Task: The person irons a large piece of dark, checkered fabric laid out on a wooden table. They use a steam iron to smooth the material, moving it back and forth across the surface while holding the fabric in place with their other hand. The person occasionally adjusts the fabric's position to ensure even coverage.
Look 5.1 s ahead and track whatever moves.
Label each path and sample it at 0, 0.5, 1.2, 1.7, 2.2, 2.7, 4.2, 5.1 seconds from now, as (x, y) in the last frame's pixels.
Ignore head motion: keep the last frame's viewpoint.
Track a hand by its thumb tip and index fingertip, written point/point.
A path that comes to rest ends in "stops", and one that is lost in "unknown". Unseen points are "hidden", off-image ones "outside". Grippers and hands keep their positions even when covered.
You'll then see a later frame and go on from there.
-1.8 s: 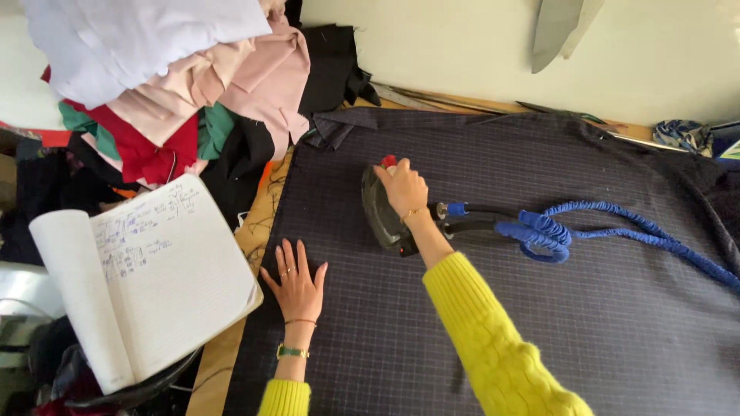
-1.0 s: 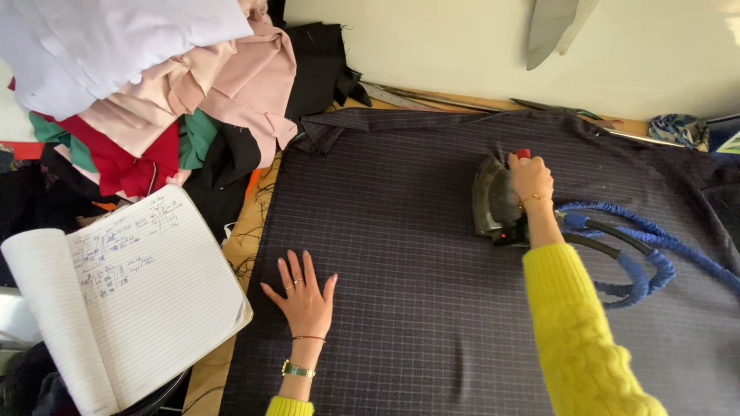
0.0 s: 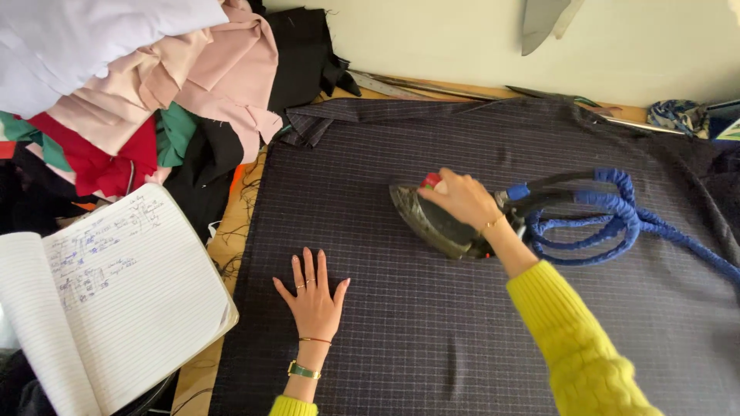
steam iron with blue hose: (445, 217) (441, 187) (465, 321) (476, 364) (483, 387) (477, 413) (538, 383) outside
left hand: (349, 281)/(321, 252) (461, 404)/(461, 357) outside outside outside outside outside outside
right hand: (419, 191)/(442, 189) (419, 164)/(443, 155) (438, 321)/(464, 298) (450, 371)/(473, 342) (455, 405)/(477, 370) outside/(470, 399) (519, 387)/(546, 366) outside

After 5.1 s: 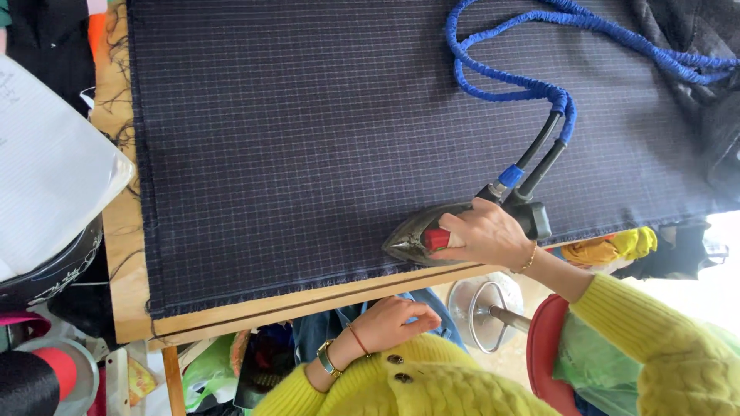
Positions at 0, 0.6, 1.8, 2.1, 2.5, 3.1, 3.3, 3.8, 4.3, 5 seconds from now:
steam iron with blue hose: (451, 236) (443, 224) (375, 250) (349, 244) (309, 263) (405, 219) (456, 214) (499, 211) (612, 198) (624, 207)
left hand: (438, 323)/(436, 327) (429, 330)/(429, 329) (418, 325)/(418, 321) (417, 325)/(417, 321) (408, 320)/(411, 312) (429, 323)/(431, 313) (447, 320)/(449, 307) (481, 297)/(478, 286) (503, 285)/(497, 271) (526, 269)/(522, 253)
right hand: (433, 254)/(453, 229) (425, 236)/(447, 208) (352, 276)/(372, 246) (321, 266)/(341, 236) (278, 290)/(296, 258) (383, 242)/(397, 210) (436, 238)/(454, 209) (471, 228)/(491, 201) (598, 225)/(616, 191) (606, 226)/(633, 207)

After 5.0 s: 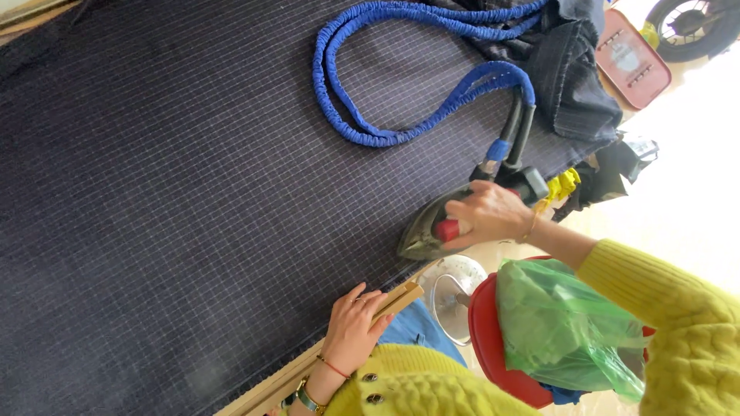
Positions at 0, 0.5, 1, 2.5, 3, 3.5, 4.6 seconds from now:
steam iron with blue hose: (453, 222) (433, 238) (501, 174) (387, 199) (263, 173) (192, 100) (193, 94)
left hand: (391, 316)/(387, 296) (383, 303)/(377, 293) (383, 301)/(377, 288) (308, 267)/(274, 247) (249, 301)/(208, 289) (242, 300)/(201, 286) (230, 278)/(177, 259)
right hand: (443, 248)/(462, 218) (415, 269)/(436, 237) (491, 196)/(511, 166) (366, 208)/(384, 178) (221, 163)/(251, 138) (129, 68)/(178, 63) (139, 73)/(183, 58)

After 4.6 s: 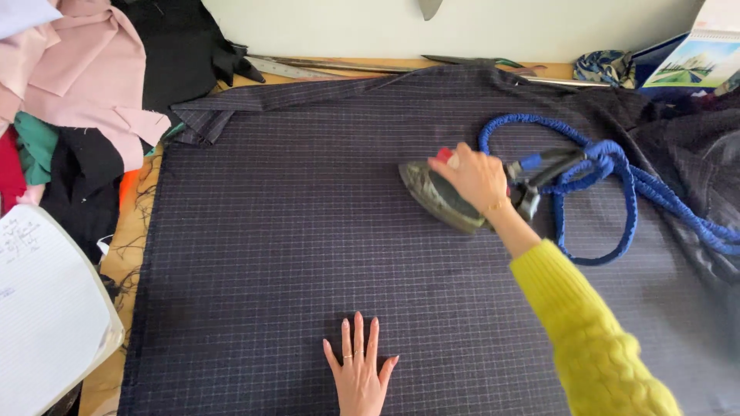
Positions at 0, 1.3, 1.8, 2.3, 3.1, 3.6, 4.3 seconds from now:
steam iron with blue hose: (454, 193) (461, 176) (476, 276) (515, 345) (545, 266) (550, 302) outside
left hand: (398, 356)/(375, 319) (399, 353)/(376, 318) (401, 357)/(381, 321) (420, 388)/(407, 350) outside/(529, 393) outside outside
right hand: (430, 163)/(461, 163) (440, 148)/(470, 145) (449, 270)/(484, 259) (488, 344)/(523, 335) (516, 246)/(551, 239) (523, 296)/(552, 271) outside

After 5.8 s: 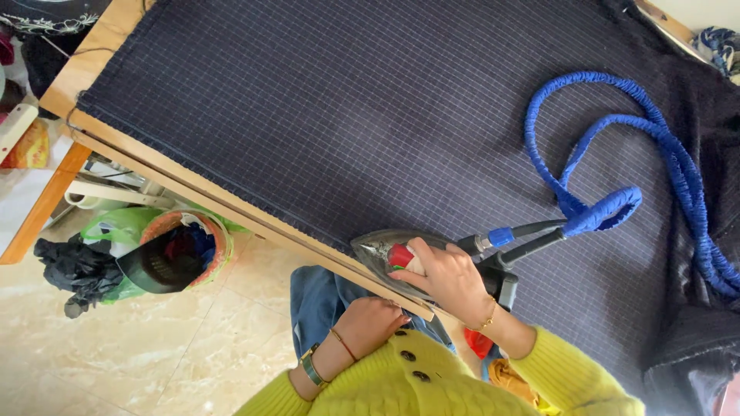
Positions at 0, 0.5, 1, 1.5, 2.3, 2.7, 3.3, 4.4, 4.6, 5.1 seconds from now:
steam iron with blue hose: (419, 266) (398, 248) (347, 229) (367, 226) (489, 279) (505, 204) (556, 147) (540, 326) (542, 325) (564, 290)
left hand: (409, 320)/(389, 325) (404, 314)/(388, 320) (398, 307)/(385, 315) (400, 309)/(385, 319) (420, 305)/(423, 290) (419, 292)/(427, 274) (421, 268)/(428, 254) (418, 306)/(429, 293) (420, 306)/(429, 294) (424, 303)/(424, 297)
right hand: (390, 275)/(415, 252) (364, 251)/(390, 228) (310, 230)/(342, 217) (336, 231)/(363, 209) (471, 279)/(499, 263) (490, 187)/(520, 180) (541, 125)/(569, 129) (511, 339)/(543, 329) (511, 337)/(545, 327) (538, 289)/(573, 289)

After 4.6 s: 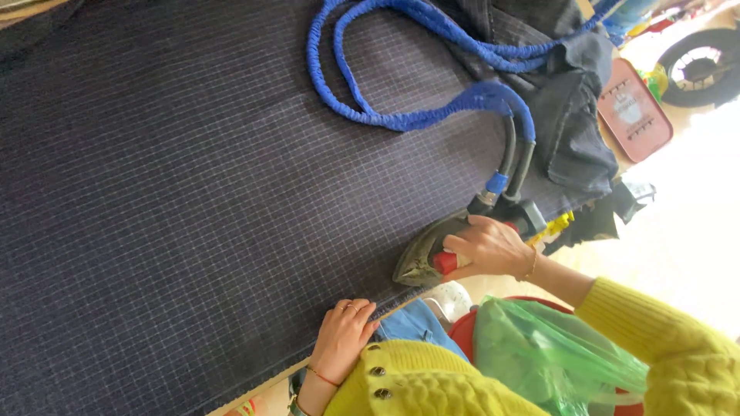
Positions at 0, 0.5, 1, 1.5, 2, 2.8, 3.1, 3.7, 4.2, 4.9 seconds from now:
steam iron with blue hose: (452, 250) (440, 206) (451, 220) (470, 245) (447, 146) (432, 187) (452, 214) (405, 173) (475, 230) (481, 216)
left hand: (377, 324)/(374, 306) (377, 317)/(374, 310) (380, 312)/(375, 304) (384, 311)/(375, 300) (386, 313)/(376, 308) (394, 311)/(388, 299) (391, 314)/(385, 309) (391, 320)/(387, 316) (398, 317)/(397, 300) (396, 306)/(394, 296)
right hand: (443, 283)/(455, 248) (426, 226)/(444, 198) (441, 250)/(455, 217) (464, 279)/(476, 245) (426, 137)/(453, 120) (414, 200)/(431, 173) (435, 230)/(461, 208) (377, 173)/(408, 154) (462, 261)/(477, 227) (466, 237)/(484, 210)

